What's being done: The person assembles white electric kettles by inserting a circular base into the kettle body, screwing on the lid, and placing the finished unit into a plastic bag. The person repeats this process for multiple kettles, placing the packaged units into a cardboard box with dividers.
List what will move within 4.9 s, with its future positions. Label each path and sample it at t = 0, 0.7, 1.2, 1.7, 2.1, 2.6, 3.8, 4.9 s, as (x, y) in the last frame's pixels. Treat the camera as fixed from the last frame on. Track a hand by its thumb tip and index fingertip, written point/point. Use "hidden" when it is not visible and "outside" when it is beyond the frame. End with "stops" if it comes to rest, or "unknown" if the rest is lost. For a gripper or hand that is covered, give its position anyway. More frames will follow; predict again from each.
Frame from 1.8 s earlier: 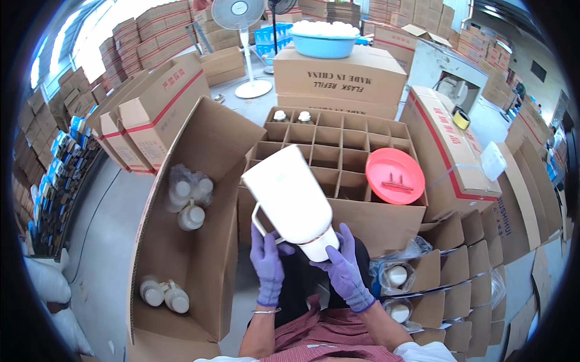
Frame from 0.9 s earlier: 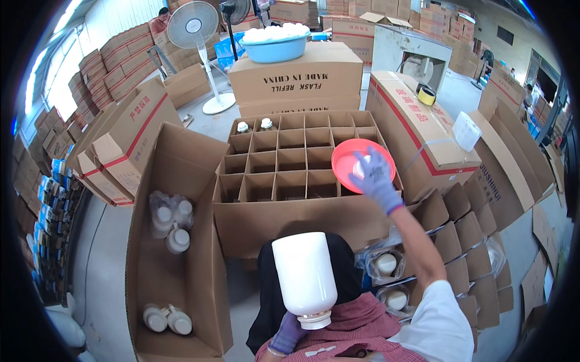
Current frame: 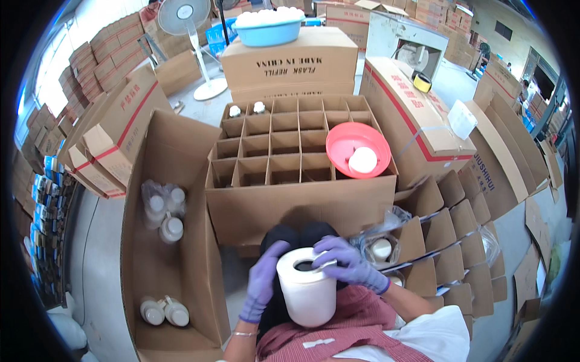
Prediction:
white kettle body with handle: (308, 292) (318, 283) (318, 283) (318, 283) (318, 283) (318, 283) (286, 285) (306, 294)
round white base with black center: (304, 264) (301, 238) (298, 213) (300, 151) stops
silver glass flask liner: (259, 109) (259, 109) (259, 109) (259, 109) (260, 112) (281, 131) (305, 269) (308, 272)
left hand: (260, 258)/(274, 248) (297, 258)/(298, 231) (292, 233)/(302, 219) (256, 175)/(245, 157) (256, 176)/(245, 159) (266, 177)/(242, 147) (305, 290)/(298, 258) (307, 282)/(315, 264)
right hand: (331, 263)/(326, 258) (316, 221)/(310, 209) (299, 213)/(288, 196) (268, 122)/(276, 114) (258, 114)/(260, 103) (318, 127)/(314, 135) (306, 304)/(288, 249) (304, 151)/(291, 140)

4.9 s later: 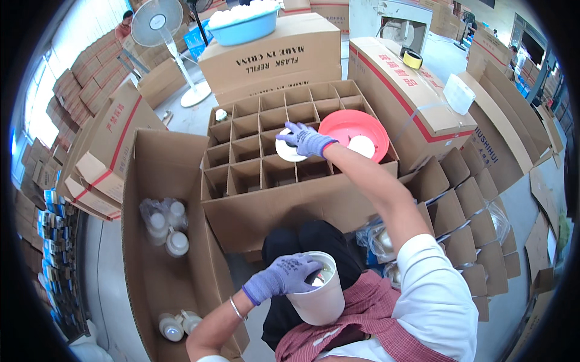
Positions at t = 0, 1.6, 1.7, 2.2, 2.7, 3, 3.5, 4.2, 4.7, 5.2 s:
white kettle body with handle: (318, 294) (322, 303) (325, 302) (338, 310) (333, 269) (327, 271) (331, 254) (273, 177) (285, 181) (282, 181)
white cup-shaped kettle lid: (361, 148) (361, 148) (361, 148) (361, 148) (361, 148) (361, 148) (361, 148) (335, 205) (332, 209) (333, 212)
round white base with black center: (292, 145) (312, 282) (320, 280) (370, 285) hidden hidden hidden hidden hidden hidden
left hand: (317, 284)/(322, 265) (317, 312)/(319, 279) (309, 302)/(308, 269) (314, 296)/(321, 291) (303, 264)/(308, 256) (298, 257)/(306, 249) (290, 253)/(299, 241) (266, 205)/(281, 190) (284, 211)/(296, 197) (297, 216)/(295, 200)
right hand: (297, 148)/(282, 139) (301, 273)/(289, 265) (307, 274)/(290, 263) (367, 300)/(357, 276) (362, 238)/(352, 217) (357, 236)/(339, 212) (350, 221)/(332, 206) (337, 224)/(334, 195) (330, 225)/(336, 193) (346, 207)/(335, 204)

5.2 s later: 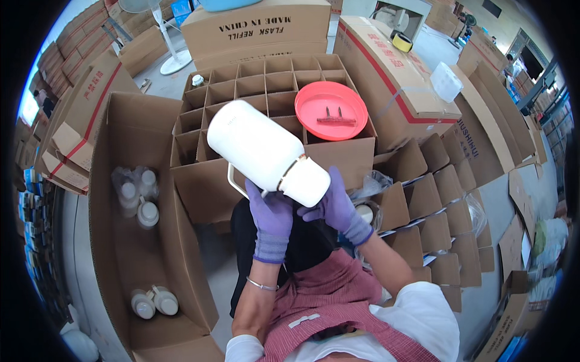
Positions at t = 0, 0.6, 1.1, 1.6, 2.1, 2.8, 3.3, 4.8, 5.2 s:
white kettle body with handle: (256, 145) (248, 139) (244, 141) (240, 229) (231, 232) (287, 256) stops
white cup-shaped kettle lid: (306, 182) (297, 182) (274, 199) hidden hidden (309, 296) stops
round white base with black center: hidden hidden hidden (251, 210) (257, 223) (273, 231) stops
red two-pronged tool: (335, 119) (335, 119) (335, 119) (333, 110) (247, 208) (310, 141) hidden (343, 118) (343, 118)
clear plastic bag: (132, 186) (132, 186) (132, 186) (132, 186) (132, 186) (132, 186) (132, 186) (242, 136) (261, 182)
left hand: (268, 182)/(268, 166) (261, 179)/(254, 164) (243, 181)/(233, 162) (204, 208)/(220, 211) (228, 196)/(238, 203) (274, 281)/(270, 263) (153, 218)/(148, 213) (253, 140)/(244, 129) (228, 201)/(232, 195)
right hand: (321, 177)/(309, 174) (299, 190)/(307, 157) (295, 192)/(297, 164) (324, 108)/(324, 111) (280, 214)/(267, 221) (305, 142)/(310, 141) (321, 126)/(314, 117) (247, 103)/(244, 100) (309, 180)/(307, 162)

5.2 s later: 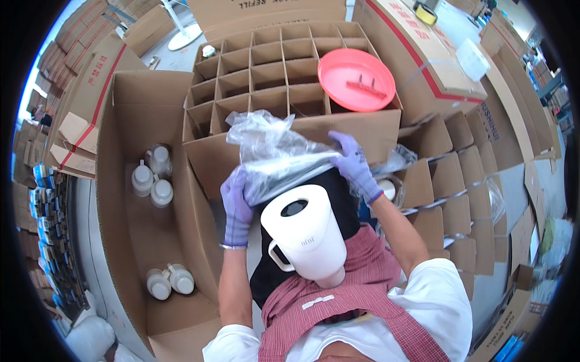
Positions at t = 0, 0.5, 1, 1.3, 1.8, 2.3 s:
white kettle body with handle: (305, 235) (305, 235) (387, 153) (498, 163) (487, 140) hidden
white cup-shaped kettle lid: (331, 278) (371, 247) (407, 213) (456, 174) (494, 133) hidden
clear plastic bag: (280, 156) (309, 208) (358, 149) (496, 185) (494, 140) hidden
left hand: (246, 178)/(250, 171) (276, 258)/(265, 238) (378, 203)/(374, 174) (385, 259)/(394, 253) (336, 212)/(347, 201) (232, 186)/(234, 173)
right hand: (331, 153)/(330, 135) (350, 277)/(349, 264) (399, 223)/(418, 196) (490, 212)/(501, 209) (487, 148)/(492, 124) (481, 143)/(481, 141)

